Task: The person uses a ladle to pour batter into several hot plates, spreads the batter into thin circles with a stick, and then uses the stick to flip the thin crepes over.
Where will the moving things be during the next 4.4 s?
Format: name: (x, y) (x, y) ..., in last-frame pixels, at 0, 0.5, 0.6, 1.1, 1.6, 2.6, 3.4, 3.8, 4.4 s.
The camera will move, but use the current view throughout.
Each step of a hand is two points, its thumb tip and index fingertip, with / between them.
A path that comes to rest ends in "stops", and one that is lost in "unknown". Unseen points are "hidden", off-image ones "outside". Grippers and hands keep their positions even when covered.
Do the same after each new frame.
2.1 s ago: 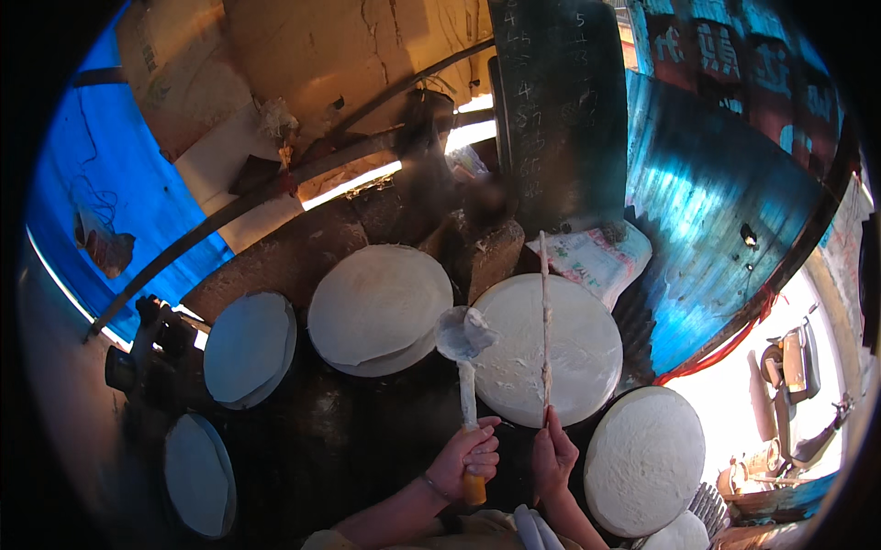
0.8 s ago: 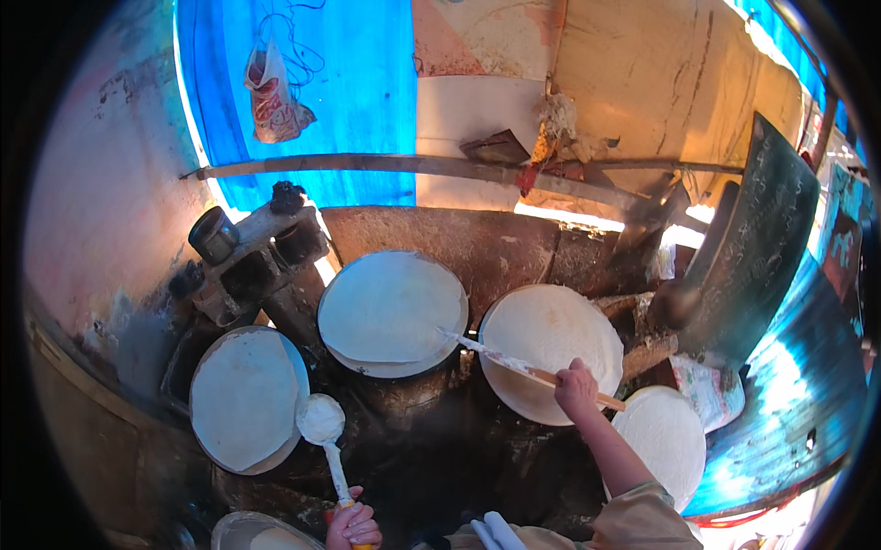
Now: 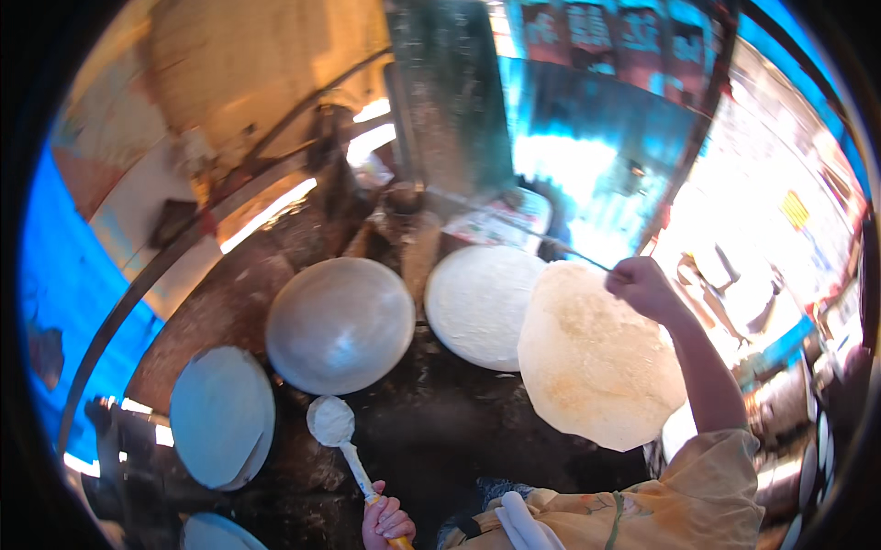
metal ladle with yellow handle: (354, 465) (503, 431) (531, 425) (564, 432) outside hidden outside (350, 357) (334, 297)
flat wooden spreading stick: (551, 242) (739, 430) (732, 449) (706, 494) (498, 444) hidden outside (397, 365) (403, 334)
thin round crepe: (603, 355) (696, 387) (690, 419) (676, 448) hidden hidden hidden hidden hidden
left hand: (378, 501)/(381, 490) (501, 475)/(516, 460) (529, 464)/(544, 448) (568, 470)/(578, 450) outside unknown
right hand: (615, 282)/(623, 287) (734, 420)/(732, 422) (716, 453)/(715, 455) (691, 492)/(685, 496) (549, 469)/(536, 456) outside outside (427, 408)/(425, 398) (406, 351)/(406, 352)

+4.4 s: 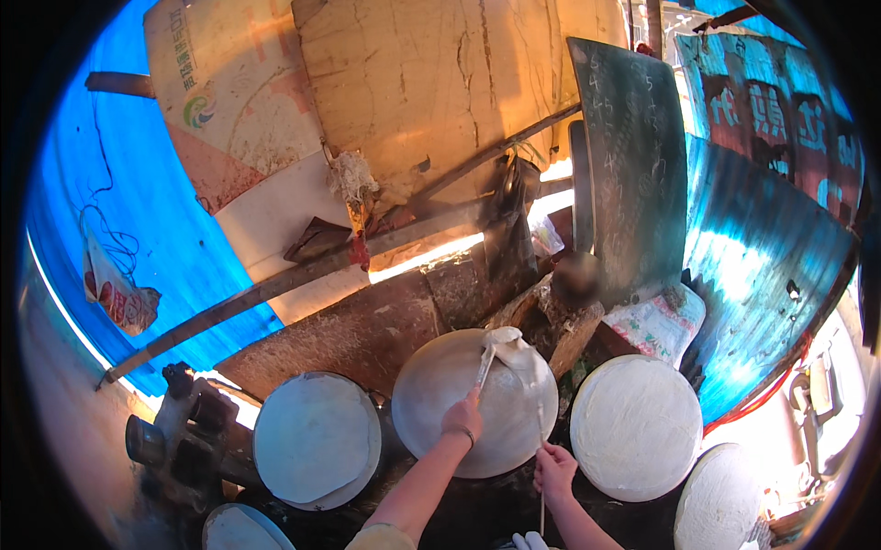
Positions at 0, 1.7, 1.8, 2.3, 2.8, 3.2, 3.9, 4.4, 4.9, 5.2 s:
metal ladle with yellow handle: (483, 371) (328, 447) (319, 462) (327, 464) (358, 464) (349, 505) outside (363, 539) (397, 534) (406, 525)
flat wooden spreading stick: (541, 433) (496, 374) (479, 417) (506, 398) (510, 373) (458, 427) (466, 497) (535, 457) (526, 459) (531, 451)
left hand: (474, 410)/(478, 389) (362, 504)/(359, 503) (361, 510)/(355, 497) (373, 525)/(364, 502) (390, 515)/(386, 497) outside/(373, 531) outside outside outside outside/(428, 549)
right hand: (538, 451)/(537, 451) (530, 403)/(528, 402) (526, 422)/(522, 420) (532, 400)/(530, 397) (545, 389)/(545, 386) (477, 472)/(467, 461) (477, 505)/(483, 516) (549, 497)/(546, 488) (521, 460)/(521, 449) (528, 461)/(526, 451)

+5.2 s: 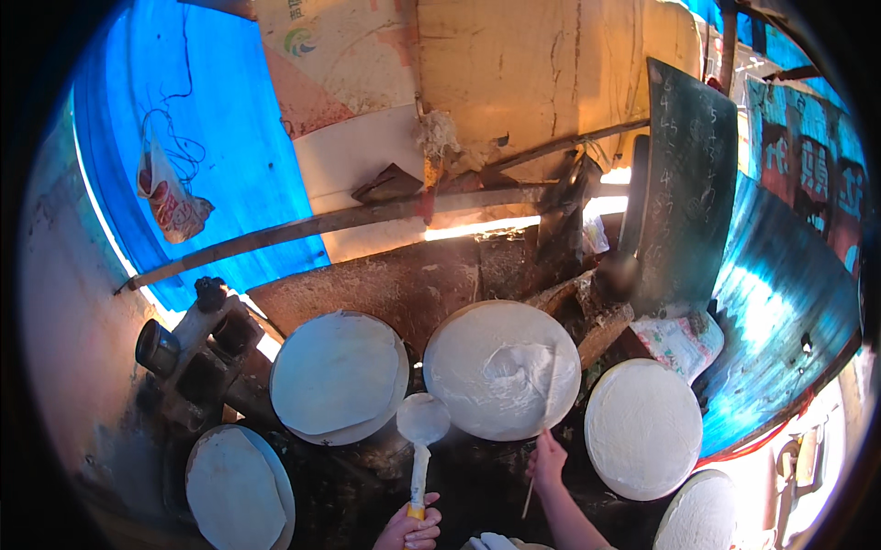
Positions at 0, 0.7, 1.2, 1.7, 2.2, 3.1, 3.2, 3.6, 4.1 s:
metal ladle with yellow handle: (420, 467) (480, 402) (473, 413) (410, 399) outside outside outside (234, 531) (250, 511)
flat wooden spreading stick: (544, 423) (544, 434) (492, 421) (473, 407) (469, 451) (334, 343) (369, 324) (402, 346) (390, 312)
thin round crepe: (235, 489) (235, 489) (235, 489) (235, 489) (235, 489) (286, 412) (313, 394) (335, 373) (309, 369)
thin round crepe: (336, 373) (336, 373) (336, 373) (336, 373) (336, 373) (336, 373) (336, 373) (336, 373) (298, 418)
left hand: (424, 518)/(435, 497) (507, 428)/(492, 418) (499, 437)/(498, 437) (420, 416)/(425, 404) outside outside outside outside (278, 549)/outside
right hand: (540, 433)/(538, 424) (540, 466)/(538, 454) (505, 433)/(496, 429) (519, 429)/(513, 415) (477, 459)/(473, 453) (331, 363)/(337, 362) (368, 351)/(376, 351) (397, 362)/(409, 364) (370, 362)/(377, 365)

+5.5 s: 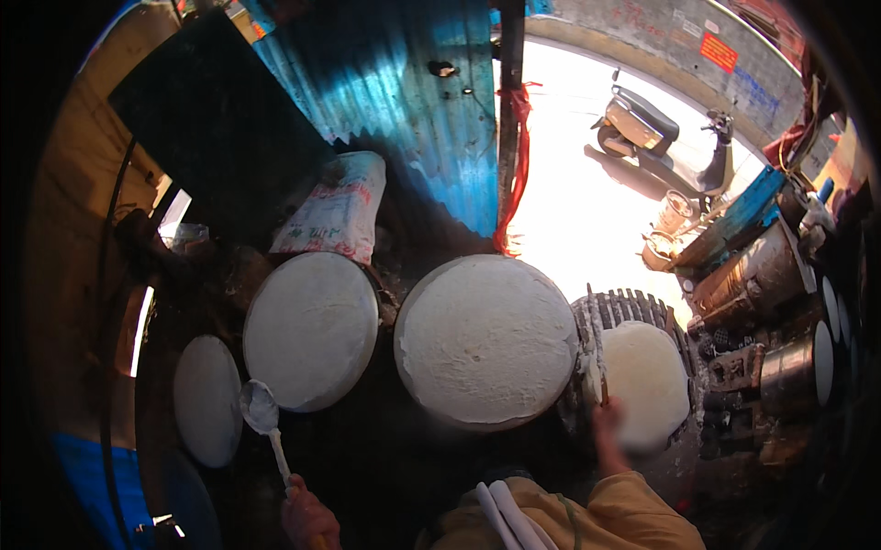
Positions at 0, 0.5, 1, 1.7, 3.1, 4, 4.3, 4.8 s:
metal ladle with yellow handle: (279, 454) outside outside outside hidden outside outside outside
flat wooden spreading stick: (599, 355) (334, 383) outside outside outside outside outside outside
left hand: (293, 494)/(293, 475) outside outside outside unknown
right hand: (601, 404)/(604, 405) (394, 420)/(384, 406) outside outside outside outside outside outside

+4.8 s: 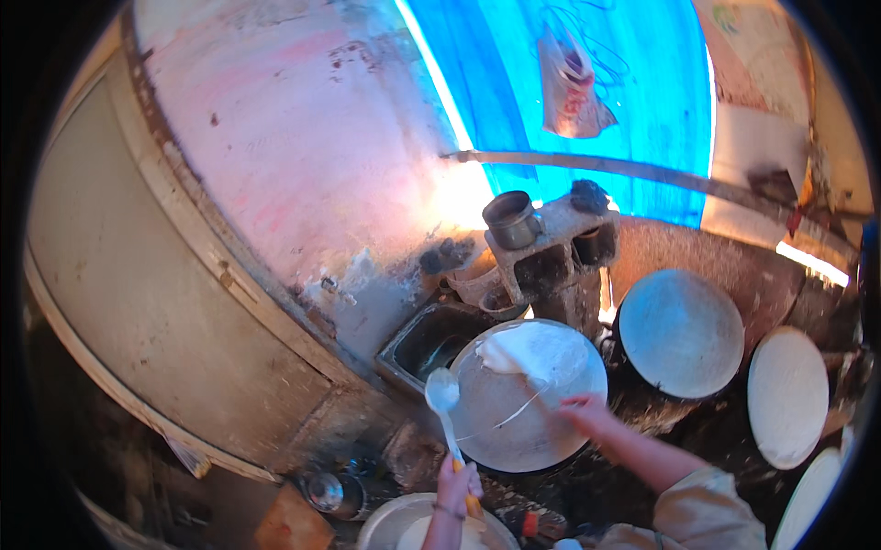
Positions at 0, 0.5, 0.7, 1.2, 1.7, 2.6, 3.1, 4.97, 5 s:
metal ladle with yellow handle: (450, 437) (428, 466) (398, 485) (399, 493) (402, 501) (413, 545) outside (499, 455) (501, 453)
flat wooden spreading stick: (553, 400) (545, 391) (556, 368) (542, 404) (557, 396) (489, 451) (563, 464) (568, 454) (569, 454)
left hand: (476, 467)/(467, 456) (456, 517)/(448, 504) (445, 531)/(444, 528) (455, 540)/(434, 522) (449, 541)/(442, 520) outside outside (516, 505)/(509, 472) (525, 500)/(514, 472)
right hand: (558, 410)/(560, 406) (577, 398)/(575, 395) (589, 384)/(584, 380) (582, 394)/(578, 394) (586, 376)/(582, 375) (506, 481)/(501, 470) (560, 476)/(560, 484) (608, 484)/(598, 475) (608, 486)/(599, 476)

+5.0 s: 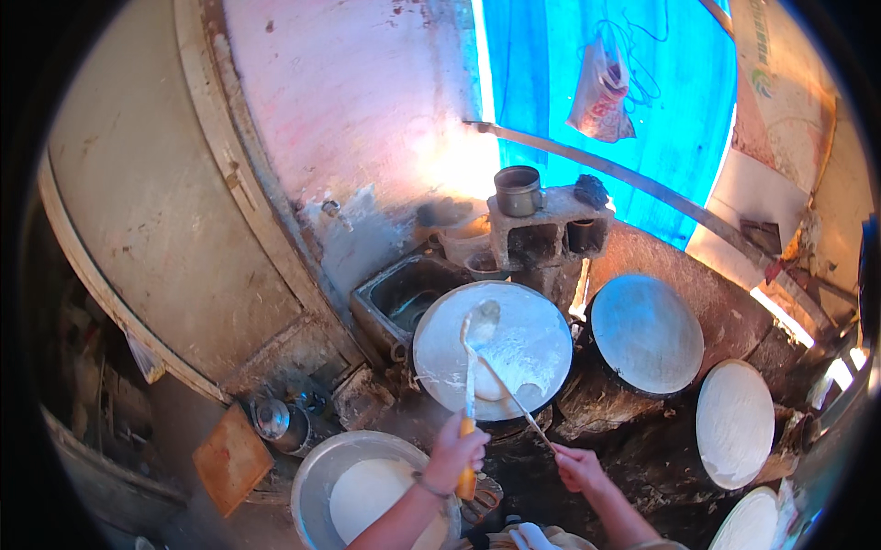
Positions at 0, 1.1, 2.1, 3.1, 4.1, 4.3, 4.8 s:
metal ladle with yellow handle: (469, 389) (343, 512) (650, 356) (623, 298) (539, 344) (546, 343) (555, 350)
flat wooden spreading stick: (526, 414) (572, 388) (662, 393) (654, 350) (659, 338) (650, 340) (667, 352)
left hand: (485, 439)/(477, 412) (358, 540)/(364, 527) (645, 390)/(647, 375) (616, 326)/(620, 310) (554, 403)/(554, 387) (566, 402)/(558, 380) (576, 408)/(565, 385)
right hand: (557, 453)/(550, 443) (566, 413)/(568, 406) (660, 450)/(669, 439) (655, 366)/(653, 366) (676, 354)/(673, 354) (672, 357)/(669, 358) (691, 353)/(686, 354)

